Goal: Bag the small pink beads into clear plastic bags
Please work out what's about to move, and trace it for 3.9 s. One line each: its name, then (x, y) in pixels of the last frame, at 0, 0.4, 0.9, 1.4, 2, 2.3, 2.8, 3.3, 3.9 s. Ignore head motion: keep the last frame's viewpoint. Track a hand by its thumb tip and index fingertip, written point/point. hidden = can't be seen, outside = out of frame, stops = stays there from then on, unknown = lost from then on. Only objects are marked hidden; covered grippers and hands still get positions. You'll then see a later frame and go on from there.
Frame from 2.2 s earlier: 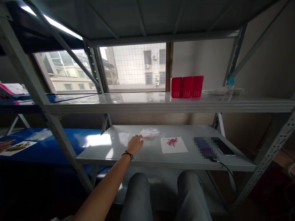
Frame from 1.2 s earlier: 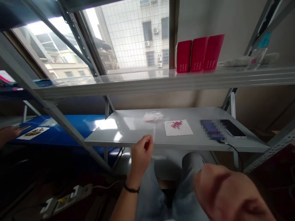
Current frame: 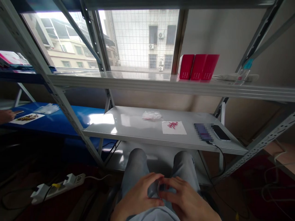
small clear plastic bag: (160, 188) (157, 136) (163, 126) (162, 127) (163, 127) (162, 127) (161, 127) stops
left hand: (163, 210)/(163, 177) (160, 137)/(161, 131) (165, 125)/(165, 122) (166, 126)/(165, 122) (167, 126)/(165, 122) (166, 126)/(164, 122) (165, 125)/(164, 122) (164, 125)/(163, 121) (163, 124)/(161, 120)
right hand: (179, 207)/(157, 199) (179, 131)/(177, 130) (171, 126)/(174, 127) (170, 118)/(170, 120) (172, 126)/(172, 127) (171, 126)/(173, 126) (172, 126)/(174, 126) (169, 127)/(170, 127) (169, 127)/(170, 127)

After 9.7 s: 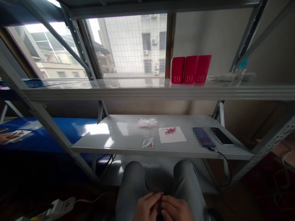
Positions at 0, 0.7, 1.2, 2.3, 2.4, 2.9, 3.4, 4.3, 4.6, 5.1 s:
small clear plastic bag: (160, 204) (158, 207) (158, 207) (163, 137) stops
left hand: (158, 199)/(165, 194) (156, 201)/(164, 199) outside/(163, 192) (164, 130)/(166, 131) (162, 130)/(165, 129) (164, 132)/(166, 134) stops

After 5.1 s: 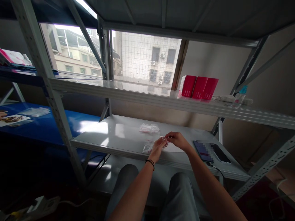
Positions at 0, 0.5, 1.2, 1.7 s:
right hand: (166, 138)/(165, 139) (170, 140)/(171, 141) stops

